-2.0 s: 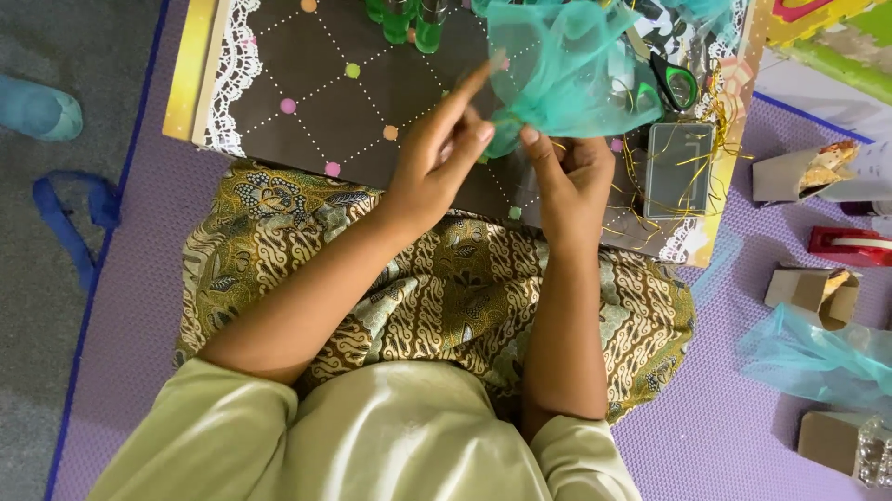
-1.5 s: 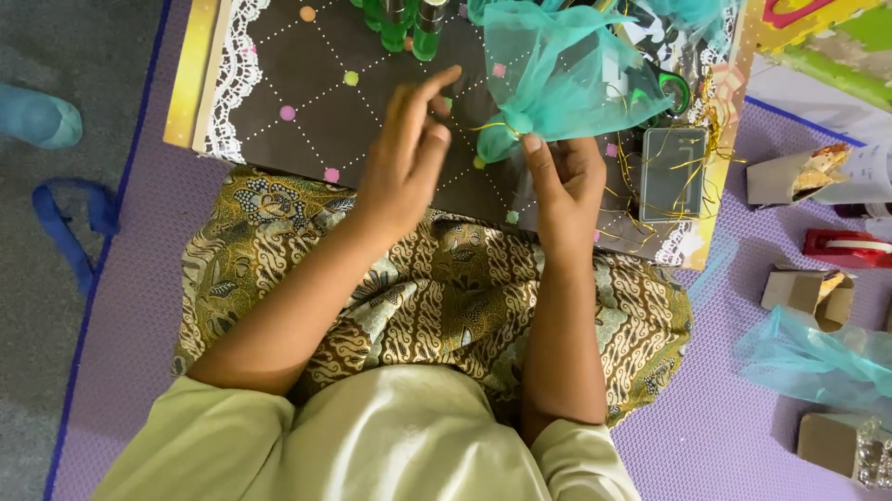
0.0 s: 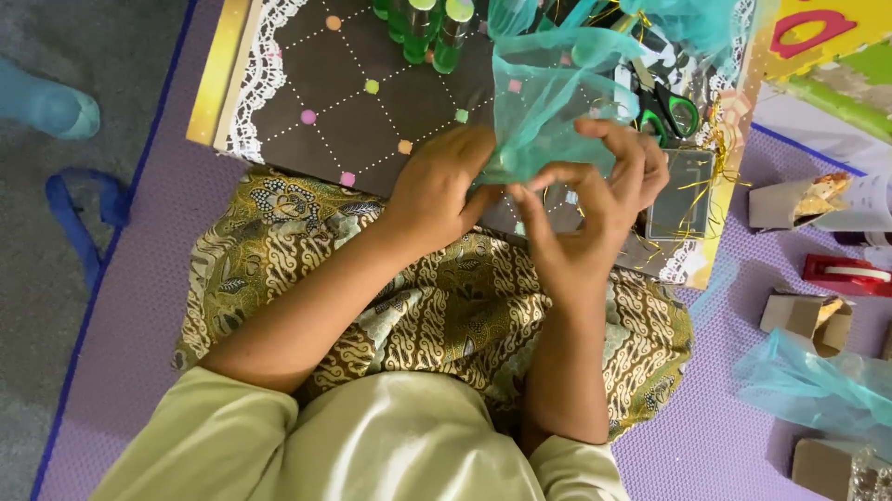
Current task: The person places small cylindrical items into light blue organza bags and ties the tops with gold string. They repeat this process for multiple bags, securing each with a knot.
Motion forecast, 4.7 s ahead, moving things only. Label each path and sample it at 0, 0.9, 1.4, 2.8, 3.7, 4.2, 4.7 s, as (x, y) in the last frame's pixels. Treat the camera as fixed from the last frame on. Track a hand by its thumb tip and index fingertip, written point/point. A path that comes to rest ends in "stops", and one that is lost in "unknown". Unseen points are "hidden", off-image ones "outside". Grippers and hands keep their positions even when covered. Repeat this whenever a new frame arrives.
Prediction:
small green bottle wrapped in teal organza: (541, 122) (529, 151) (518, 155) (533, 111) (470, 92) (522, 111) (553, 108)
gold string tie: (519, 184) (577, 210) hidden (562, 170) (563, 189) hidden hidden
left hand: (503, 178)/(490, 166) (524, 214)/(526, 151) (475, 176)/(498, 162) (504, 153)/(539, 153) (457, 113)/(468, 131) (508, 137)/(508, 159) (519, 153)/(527, 173)
right hand: (510, 181)/(535, 183) (549, 172)/(563, 174) (582, 207)/(681, 165) (645, 101)/(685, 46) (577, 169)/(587, 169) (570, 119)/(579, 129) (568, 139)/(555, 149)

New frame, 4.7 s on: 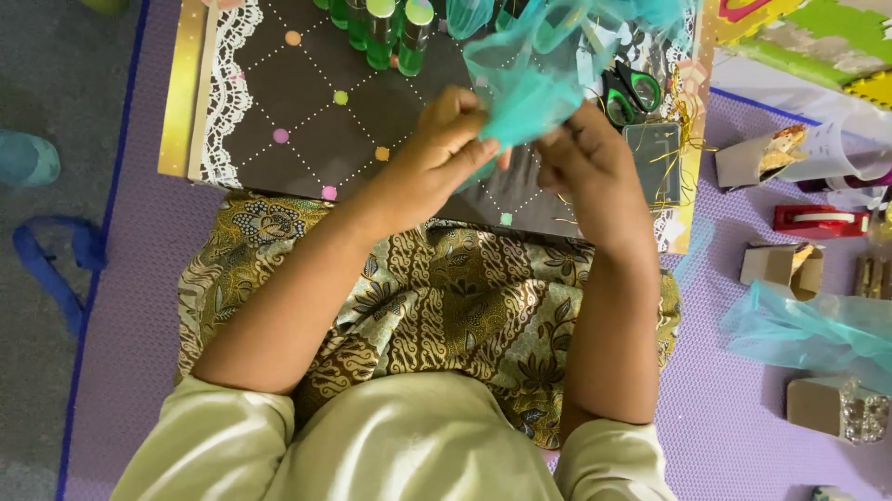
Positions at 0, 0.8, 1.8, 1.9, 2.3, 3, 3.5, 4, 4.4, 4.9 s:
small green bottle wrapped in teal organza: (523, 100) (478, 71) (504, 79) (493, 73) (495, 85) (521, 83) (516, 79) (536, 88) (539, 86) (547, 93)
gold string tie: hidden hidden (553, 122) (533, 137) (528, 167) (505, 160) (474, 162) (464, 179) (470, 178) (465, 187)
left hand: (496, 147)/(506, 166) (477, 82)/(499, 79) (483, 112)/(486, 136) (476, 93)/(479, 108) (499, 99)/(512, 115) (501, 94)/(503, 99) (507, 130)/(505, 120) (513, 136)/(518, 116) (515, 142)/(508, 124) (514, 130)/(519, 90)
right hand: (541, 129)/(530, 139) (495, 174)/(491, 178) (602, 120)/(592, 119) (583, 148)/(566, 150) (555, 189)/(541, 190) (530, 173)/(515, 166) (486, 171)/(476, 159) (526, 140)/(518, 126) (531, 143)/(542, 104) (526, 140)/(564, 93)

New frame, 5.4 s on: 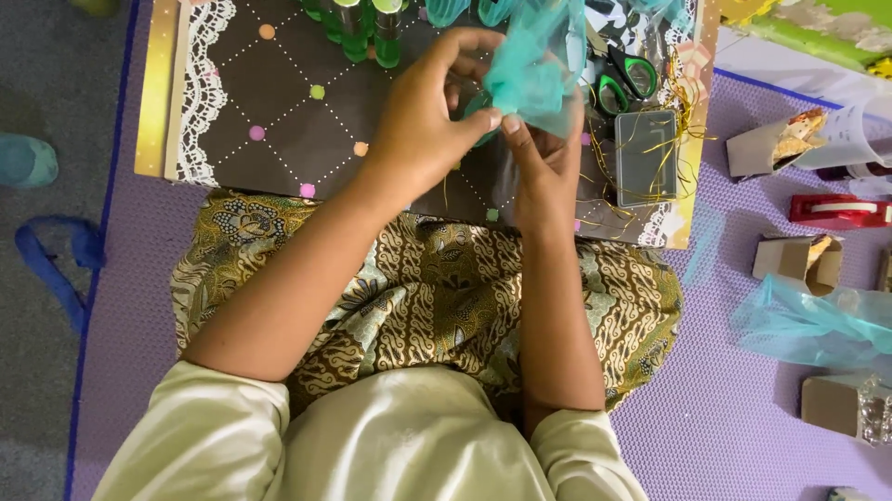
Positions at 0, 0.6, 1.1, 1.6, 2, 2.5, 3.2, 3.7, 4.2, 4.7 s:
small green bottle wrapped in teal organza: (524, 78) (509, 69) (498, 61) (497, 64) (493, 69) (489, 74) (471, 65) (458, 67) stops
gold string tie: (447, 181) (440, 170) (431, 163) (436, 162) (450, 173) (495, 113) (561, 108) hidden hidden hidden
left hand: (496, 115)/(499, 49) (490, 105)/(478, 35) (482, 60)/(484, 53) (475, 79)/(480, 52) (483, 104)/(487, 91) (479, 89)/(491, 83) (456, 79)/(470, 37) (463, 253)/(494, 137) (489, 289)/(550, 241) (418, 136)/(383, 69)
right hand: (509, 120)/(551, 68) (500, 105)/(545, 44) (485, 112)/(495, 79) (494, 122)/(501, 92) (492, 139)/(510, 104) (493, 126)/(495, 119) (618, 124)/(614, 118) (448, 148)/(516, 70) (446, 149)/(508, 75) (460, 150)/(494, 97)

